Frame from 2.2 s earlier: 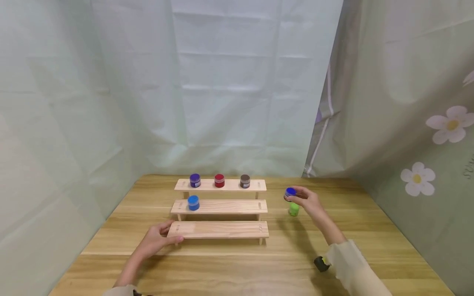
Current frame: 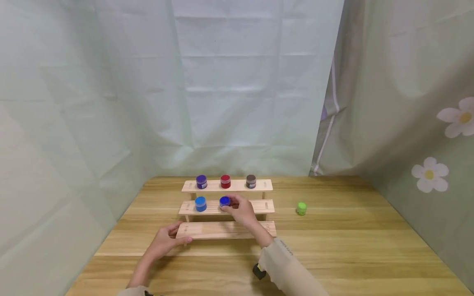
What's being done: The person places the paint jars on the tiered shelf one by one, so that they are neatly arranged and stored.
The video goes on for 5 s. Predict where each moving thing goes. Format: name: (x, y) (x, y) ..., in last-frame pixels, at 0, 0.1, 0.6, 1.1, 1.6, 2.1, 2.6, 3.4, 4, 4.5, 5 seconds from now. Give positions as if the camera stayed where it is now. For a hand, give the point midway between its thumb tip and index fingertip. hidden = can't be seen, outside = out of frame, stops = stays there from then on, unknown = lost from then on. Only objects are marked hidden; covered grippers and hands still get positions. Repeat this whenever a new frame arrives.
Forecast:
lime green paint jar: (301, 209) (301, 209) (301, 209) (301, 209) (301, 209) (301, 209) (301, 209) (301, 208) (301, 208) (301, 202) (280, 194)
right hand: (215, 203) (215, 202) (224, 199) (246, 198) (279, 194) (299, 198) (303, 201) (295, 205) (294, 207) (292, 200) (271, 192)

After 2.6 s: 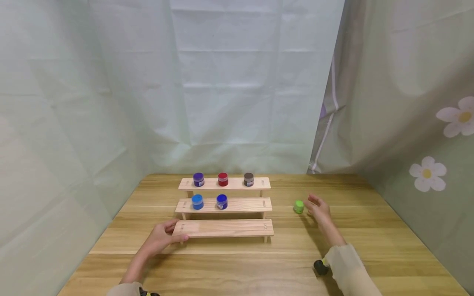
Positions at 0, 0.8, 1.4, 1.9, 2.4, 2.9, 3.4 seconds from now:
lime green paint jar: (298, 206) (299, 206) (299, 207) (299, 200) (278, 193) (256, 201) hidden
right hand: (300, 199) (292, 204) (292, 205) (290, 199) (269, 190) (246, 197) unknown

